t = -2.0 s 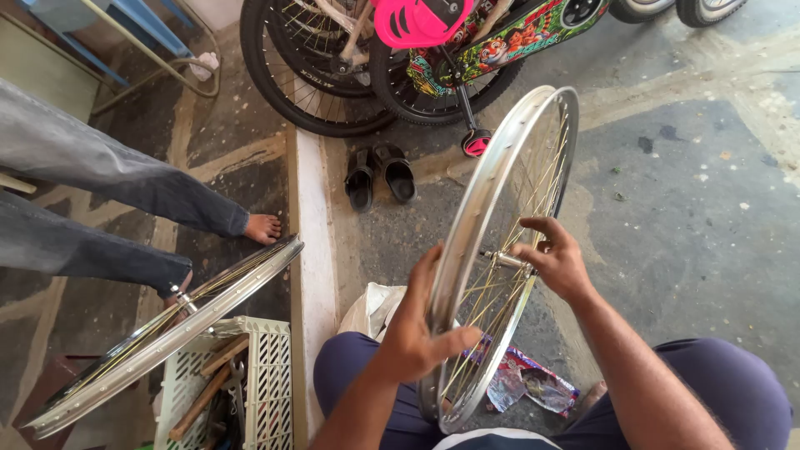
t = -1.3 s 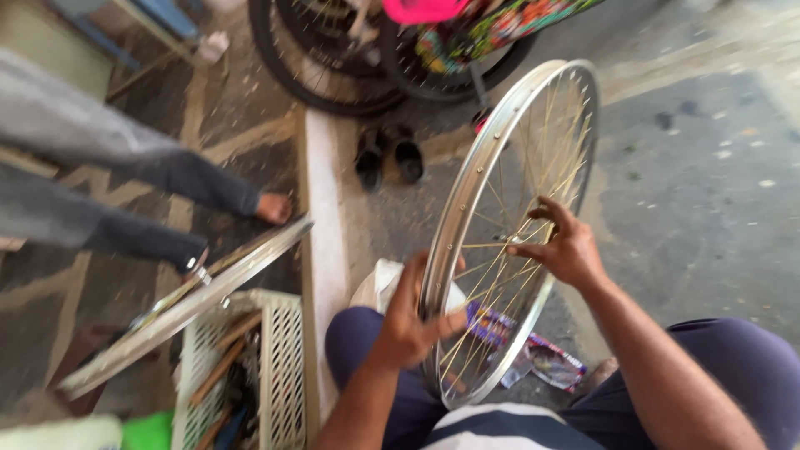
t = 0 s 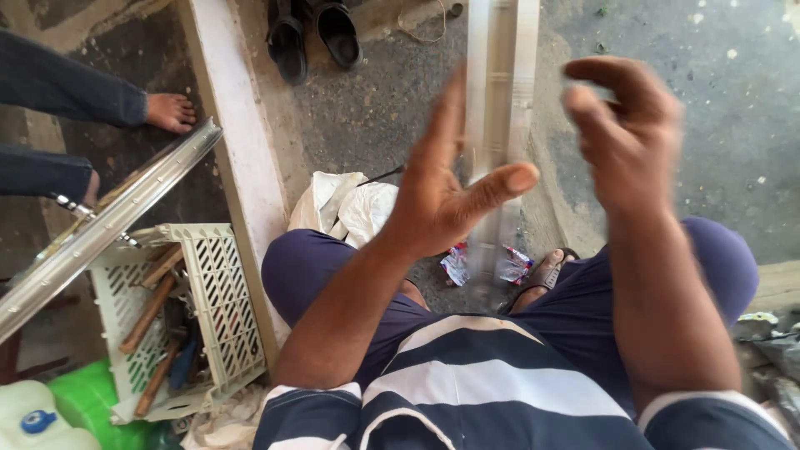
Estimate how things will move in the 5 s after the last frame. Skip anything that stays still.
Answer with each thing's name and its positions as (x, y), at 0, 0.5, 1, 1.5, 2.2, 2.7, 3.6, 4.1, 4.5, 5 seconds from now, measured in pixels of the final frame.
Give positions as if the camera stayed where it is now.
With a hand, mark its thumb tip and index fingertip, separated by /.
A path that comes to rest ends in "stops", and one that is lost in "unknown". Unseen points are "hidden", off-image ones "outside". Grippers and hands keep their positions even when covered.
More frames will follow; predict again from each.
silver spoked bicycle wheel: (498, 125) (552, 108) (555, 115) (534, 115) (513, 109) (482, 65) (429, 114) (467, 126) (466, 124) (510, 111)
left hand: (512, 169)/(464, 64) (539, 227)/(511, 205) (538, 227)/(516, 211) (534, 200)/(512, 181) (501, 207)/(473, 142) (312, 85)/(281, 33) (390, 138)/(355, 33) (456, 242)/(430, 158) (453, 237)/(405, 157) (476, 257)/(447, 181)
right hand: (575, 91)/(576, 72) (623, 142)/(687, 88) (652, 120)/(691, 104) (569, 79)/(594, 58) (485, 76)/(530, 22) outside (494, 126)/(494, 111) (505, 80)/(491, 99) (503, 109)/(501, 115) (525, 94)/(520, 103)

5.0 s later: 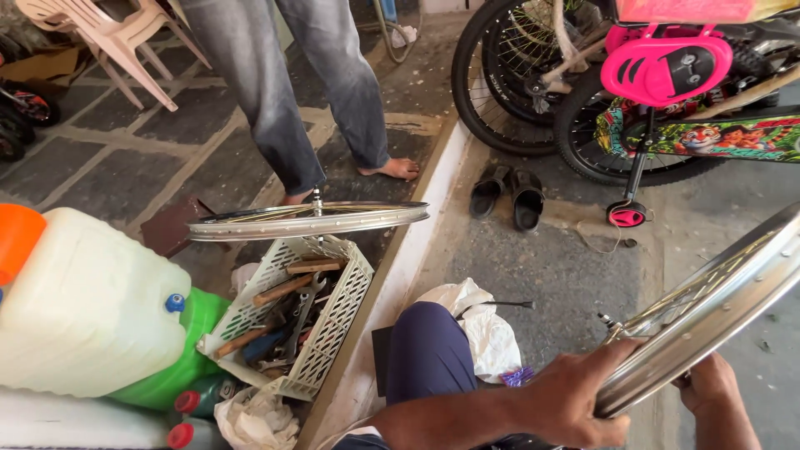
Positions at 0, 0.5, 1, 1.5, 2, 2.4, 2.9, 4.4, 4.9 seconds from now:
silver spoked bicycle wheel: (681, 331) (649, 333) (668, 330) (642, 317) (619, 308) (626, 310) (636, 295) stops
small round metal spoke wrench: hidden hidden hidden (706, 368) (697, 340) (658, 291) (607, 312) stops
left hand: (623, 422)/(626, 344) (624, 391)/(638, 307) (619, 418)/(633, 348) (630, 363)/(644, 280) (577, 346)/(589, 273) (584, 360)/(584, 277) (579, 356)/(576, 271) (573, 356)/(569, 272) (574, 358)/(568, 275)
right hand: (686, 329)/(675, 334) (688, 319)/(675, 325) (704, 313)/(686, 318) (724, 329)/(709, 337) (700, 334)/(698, 332) (655, 306)/(662, 295) (591, 332)/(610, 318) (594, 325)/(606, 313) (588, 323)/(610, 317)

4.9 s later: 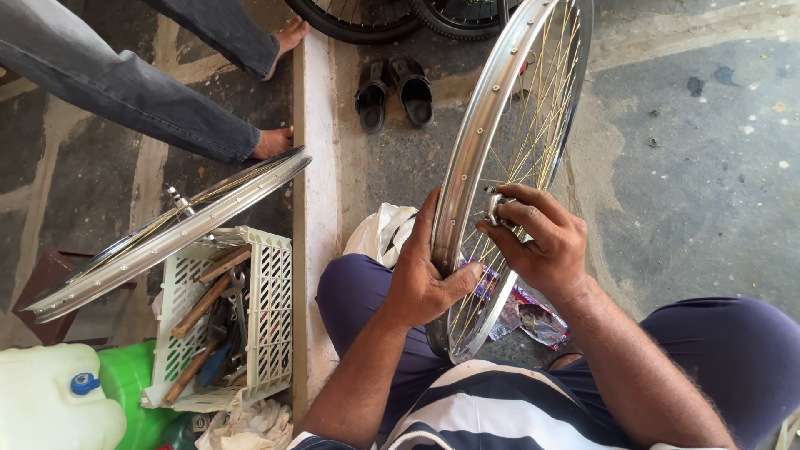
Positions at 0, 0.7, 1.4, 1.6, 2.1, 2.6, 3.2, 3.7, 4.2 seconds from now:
silver spoked bicycle wheel: (512, 179) (511, 183) (499, 189) (499, 194) (508, 197) (506, 206) (518, 196) (515, 193) (523, 192)
small round metal spoke wrench: (496, 207) (484, 216) (507, 233) hidden hidden hidden hidden hidden (544, 222)
left hand: (475, 268)/(442, 187) (476, 271)/(443, 189) (498, 296)/(443, 190) (507, 300)/(451, 194) (515, 298)/(456, 192) (517, 301)/(456, 200) (522, 299)/(467, 199) (522, 292)/(462, 194) (500, 323)/(488, 243)
right hand: (479, 225)/(496, 210) (470, 238)/(484, 221) (491, 218)/(497, 210) (486, 234)/(502, 226) (510, 221)/(515, 221) (480, 233)/(477, 206) (517, 242)/(530, 222) (523, 244)/(519, 209) (532, 232)/(549, 205)

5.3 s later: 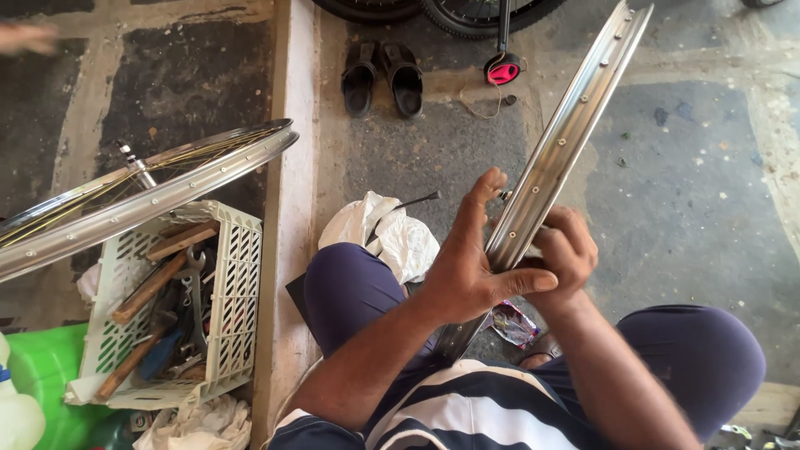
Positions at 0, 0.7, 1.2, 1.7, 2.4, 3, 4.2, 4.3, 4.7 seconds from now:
silver spoked bicycle wheel: (538, 190) (536, 190) (537, 191) (544, 184) (554, 192) (556, 199) (528, 192) (531, 191) (536, 194)
left hand: (540, 290)/(488, 179) (544, 299)/(489, 186) (541, 298)/(481, 187) (502, 336)/(481, 253) (526, 307)/(526, 240) (528, 307)/(530, 244) (511, 285)/(498, 184) (512, 285)/(497, 186) (518, 289)/(486, 184)
right hand: (501, 240)/(528, 229) (497, 256)/(498, 214) (531, 262)/(500, 233) (548, 223)/(539, 207) (588, 160)/(577, 147) (569, 166)/(562, 145) (522, 231)/(533, 210) (521, 235)/(529, 209) (522, 249)/(519, 199)

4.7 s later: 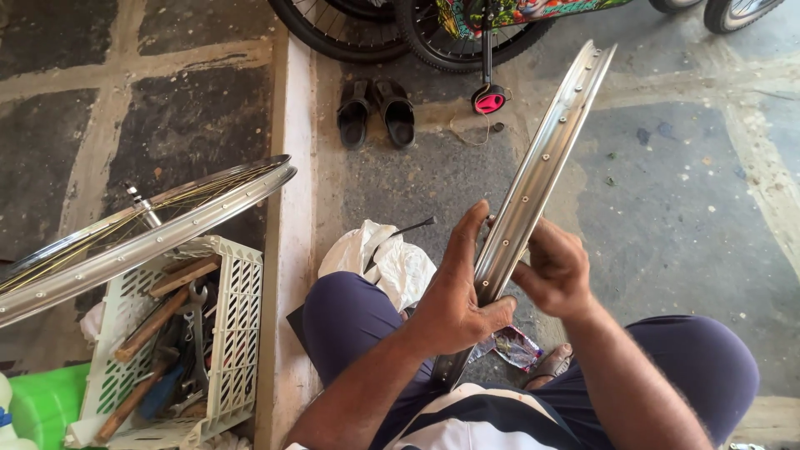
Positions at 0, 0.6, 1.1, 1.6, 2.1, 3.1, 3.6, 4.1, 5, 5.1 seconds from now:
small round metal spoke wrench: hidden hidden (539, 248) hidden hidden hidden (542, 228) hidden hidden hidden
left hand: (509, 304)/(476, 204) (517, 307)/(478, 207) (517, 312)/(480, 212) (515, 313)/(476, 212) (514, 310)/(474, 213) (513, 315)/(470, 221) (485, 217)/(512, 195) (520, 193)/(540, 213) (496, 353)/(484, 280) (496, 348)/(492, 278)
right hand: (512, 265)/(507, 218) (531, 263)/(526, 242) (512, 256)/(502, 231) (518, 265)/(499, 236) (522, 247)/(512, 232) (521, 235)/(516, 189) (520, 224)/(533, 200) (530, 240)/(524, 194) (542, 223)/(543, 211) (557, 226)/(549, 213)

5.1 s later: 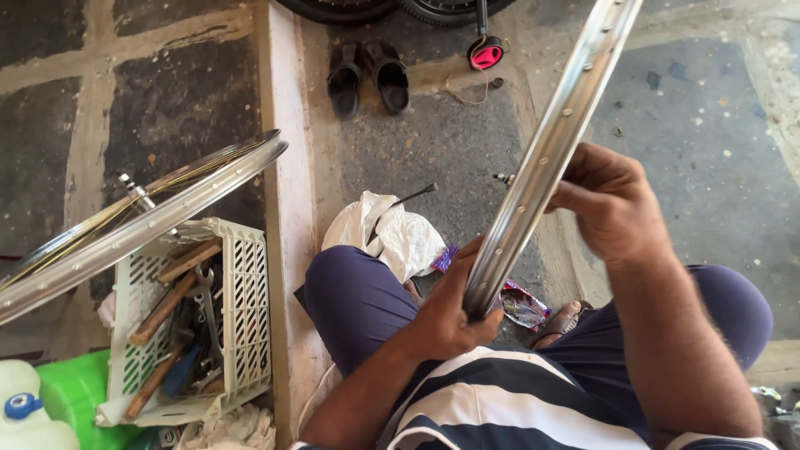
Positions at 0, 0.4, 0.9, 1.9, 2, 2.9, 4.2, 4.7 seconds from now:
silver spoked bicycle wheel: (535, 175) (507, 183) (509, 179) (512, 179) (514, 179) (503, 173) (519, 177) (514, 167)
small round metal spoke wrench: hidden (531, 213) hidden hidden hidden hidden (529, 202) (524, 192)
left hand: (498, 316)/(490, 247) (508, 250)/(495, 185) (527, 246)/(477, 156) (537, 262)/(475, 163) (535, 265)/(476, 168) (497, 276)/(461, 184) (505, 277)/(456, 182) (489, 305)/(473, 219)
right hand: (554, 188)/(546, 174) (535, 219)/(530, 191) (521, 201)/(501, 194) (506, 218)/(514, 187) (510, 214)/(521, 187) (506, 200)/(510, 184) (502, 218)/(498, 185) (515, 208)/(533, 174)

